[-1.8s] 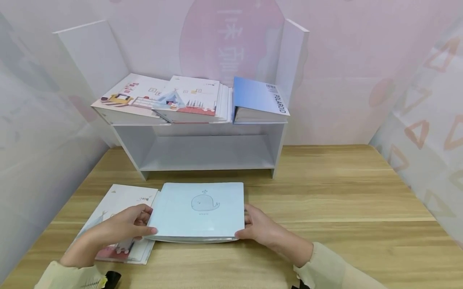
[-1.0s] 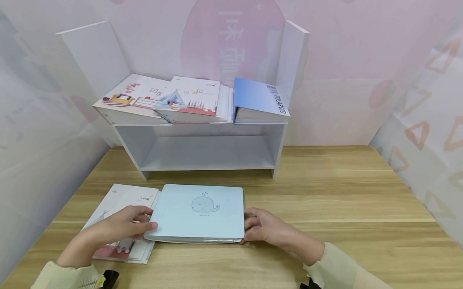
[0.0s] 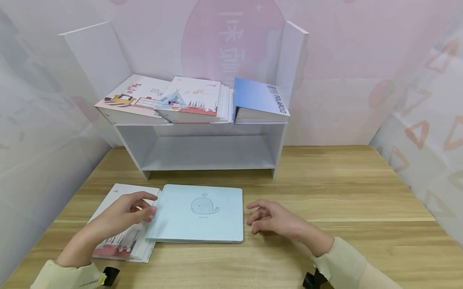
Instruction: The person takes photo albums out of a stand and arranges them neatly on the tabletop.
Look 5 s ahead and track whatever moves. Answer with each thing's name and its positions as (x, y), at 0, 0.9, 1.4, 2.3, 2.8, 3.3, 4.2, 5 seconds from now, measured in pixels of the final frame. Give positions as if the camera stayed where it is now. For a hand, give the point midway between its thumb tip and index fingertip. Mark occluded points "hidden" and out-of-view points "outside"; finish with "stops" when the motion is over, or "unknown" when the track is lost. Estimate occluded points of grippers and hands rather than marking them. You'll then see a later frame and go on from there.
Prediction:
left hand: (153, 204) (154, 182) (167, 168) (196, 138) (216, 122) (229, 113) (231, 111) (231, 120)
right hand: (243, 215) (261, 189) (281, 166) (293, 134) (288, 119) (284, 111) (279, 113) (278, 118)

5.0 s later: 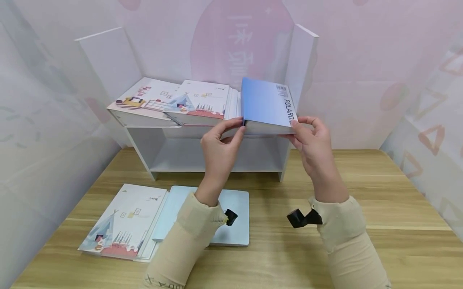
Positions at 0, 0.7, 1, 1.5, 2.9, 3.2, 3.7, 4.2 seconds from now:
blue Polaroid photo album: (268, 104) (269, 108) (269, 110) (269, 112) (269, 109) (270, 109) (271, 115) (273, 118)
left hand: (238, 123) (241, 130) (241, 131) (240, 130) (236, 131) (236, 132) (234, 134) (236, 138)
right hand: (287, 122) (288, 130) (289, 133) (289, 134) (289, 129) (290, 128) (292, 129) (294, 131)

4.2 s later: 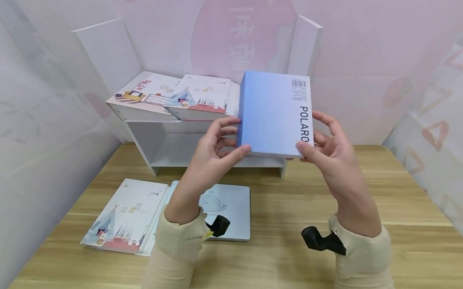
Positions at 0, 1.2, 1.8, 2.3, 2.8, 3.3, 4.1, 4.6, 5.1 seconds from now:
blue Polaroid photo album: (276, 114) (285, 137) (286, 149) (288, 157) (288, 166) (287, 173) (285, 183) (285, 187) (284, 190)
left hand: (238, 134) (247, 157) (250, 169) (252, 176) (254, 184) (254, 188) (255, 197) (255, 200) (255, 202)
right hand: (297, 127) (303, 146) (304, 157) (305, 164) (304, 172) (303, 179) (301, 187) (299, 190) (298, 193)

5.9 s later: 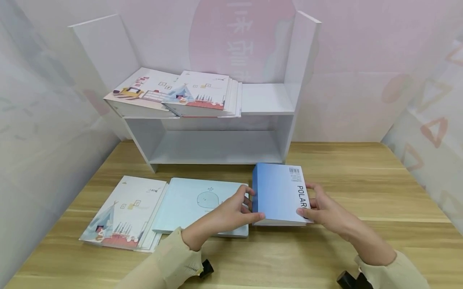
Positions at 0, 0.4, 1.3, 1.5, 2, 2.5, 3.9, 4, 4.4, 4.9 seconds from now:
blue Polaroid photo album: (281, 193) (280, 195) (280, 198) (279, 197) (279, 198) (277, 200) (276, 205) stops
left hand: (254, 204) (254, 205) (253, 207) (253, 206) (252, 209) (249, 213) (247, 208) (244, 204) (215, 181) (166, 145)
right hand: (294, 196) (292, 198) (290, 198) (290, 198) (290, 197) (287, 200) (294, 204) (294, 202) (297, 189) (288, 165)

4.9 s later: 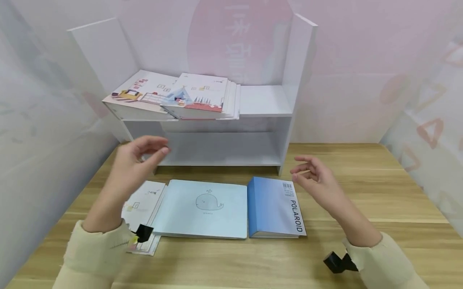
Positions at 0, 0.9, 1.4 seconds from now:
left hand: (165, 147) (151, 102) (155, 102)
right hand: (286, 166) (254, 128) (239, 115)

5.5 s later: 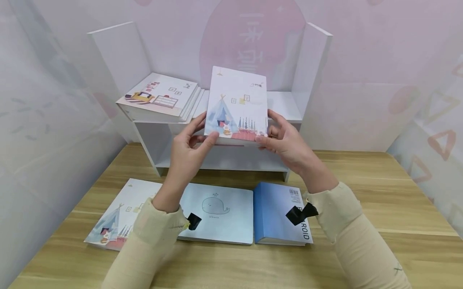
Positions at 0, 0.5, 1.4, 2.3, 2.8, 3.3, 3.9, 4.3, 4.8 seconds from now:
white photo album with tent illustration: (237, 104) (238, 109) (248, 118) (257, 133) (266, 140) (275, 146) (286, 153) (295, 156) (306, 164)
left hand: (206, 123) (208, 128) (211, 137) (221, 149) (228, 156) (236, 162) (245, 167) (254, 170) (264, 178)
right hand: (256, 123) (258, 127) (270, 137) (280, 150) (288, 157) (298, 164) (311, 169) (321, 173) (331, 176)

